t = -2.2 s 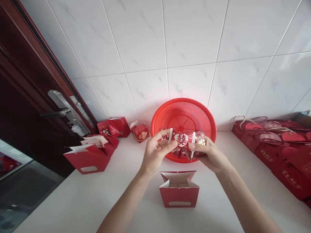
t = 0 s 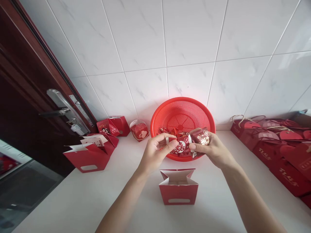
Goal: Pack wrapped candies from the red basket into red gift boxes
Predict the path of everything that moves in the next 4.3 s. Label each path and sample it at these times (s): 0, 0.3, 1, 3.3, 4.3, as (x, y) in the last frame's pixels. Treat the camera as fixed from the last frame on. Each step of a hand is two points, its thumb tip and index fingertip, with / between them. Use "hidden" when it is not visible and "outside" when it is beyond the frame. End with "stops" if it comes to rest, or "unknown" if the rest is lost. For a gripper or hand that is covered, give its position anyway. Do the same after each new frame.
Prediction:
bunch of red wrapped candies: (190, 142) (190, 142) (190, 144) (202, 141) (187, 163)
left hand: (179, 141)/(177, 141) (176, 138)/(174, 140) (177, 141)/(176, 142) outside (176, 176)/(183, 163)
right hand: (188, 148)/(188, 141) (188, 147)/(192, 143) (188, 144)/(190, 142) (201, 142)/(203, 141) (185, 164)/(185, 165)

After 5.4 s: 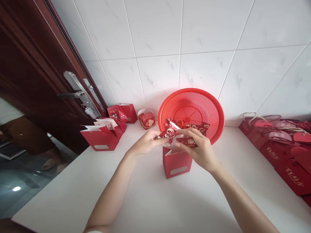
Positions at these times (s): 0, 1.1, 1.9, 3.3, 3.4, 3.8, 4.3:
bunch of red wrapped candies: (178, 137) (182, 144) (180, 144) (185, 139) (186, 138) (189, 141) (189, 139)
red gift box with window: (177, 161) (181, 165) (182, 163) (178, 168) (183, 171) (186, 165) (191, 164)
left hand: (174, 140)/(175, 142) (180, 151)/(180, 151) unknown
right hand: (176, 141)/(177, 133) (183, 143)/(179, 135) (186, 145)/(188, 144) (189, 142)/(185, 142) (193, 140)/(187, 138) (194, 142)/(191, 143) (195, 139)/(191, 139)

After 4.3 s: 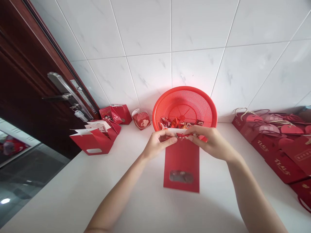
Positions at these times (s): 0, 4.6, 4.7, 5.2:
left hand: (178, 138)/(176, 138) (171, 138)/(174, 140) (171, 138)/(174, 139) (177, 140)/(178, 137)

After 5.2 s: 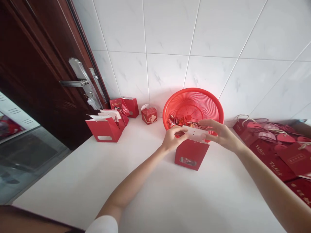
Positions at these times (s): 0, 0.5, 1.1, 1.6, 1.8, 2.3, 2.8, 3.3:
red gift box with window: (191, 151) (192, 150) (191, 148) (191, 147) (194, 149) (198, 146) (200, 145) (206, 151)
left hand: (188, 135)/(188, 132) (188, 133)/(187, 126) (185, 134)/(185, 132) (187, 132)/(183, 135) (188, 133)/(182, 138) (191, 135)/(188, 137) (191, 134)/(189, 134) (194, 142)/(193, 136)
right hand: (200, 134)/(197, 124) (201, 133)/(198, 136) (199, 136)/(193, 129) (200, 133)/(197, 135) (205, 133)/(203, 136) (210, 134)/(207, 138) (214, 134)/(211, 136) (213, 140)/(207, 140)

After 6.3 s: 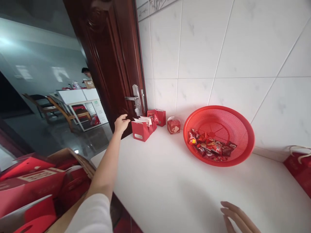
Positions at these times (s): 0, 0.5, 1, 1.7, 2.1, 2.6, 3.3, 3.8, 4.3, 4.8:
red gift box with window: (141, 131) (142, 132) (160, 145) (205, 178) (202, 179) (202, 176) (203, 174) stops
red candy packets with white label: hidden hidden hidden hidden hidden hidden hidden (197, 129) (201, 133) (210, 135)
left hand: (129, 120)/(127, 115) (138, 117)/(137, 120) unknown

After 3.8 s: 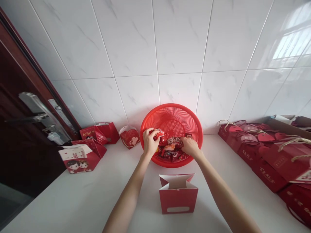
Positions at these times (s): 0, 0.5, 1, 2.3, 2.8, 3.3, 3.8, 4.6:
red candy packets with white label: (158, 135) (162, 139) (172, 141) (161, 140) (162, 141) (172, 150) (172, 147) (169, 142)
red patterned candy packet: hidden hidden hidden hidden (180, 144) (180, 143) (177, 134) (180, 130)
left hand: (157, 137)/(160, 133) (164, 137)/(165, 136) (174, 136)/(173, 138) (163, 133)/(161, 136) (163, 134)/(162, 131) (177, 142)/(177, 147) (174, 138)/(174, 142) (170, 136)/(171, 133)
right hand: (181, 146)/(180, 144) (175, 136)/(176, 141) (174, 141)/(177, 143) (187, 161)/(180, 154) (181, 138)/(181, 142) (179, 136)/(179, 134) (177, 135)/(177, 136) (183, 129)/(185, 132)

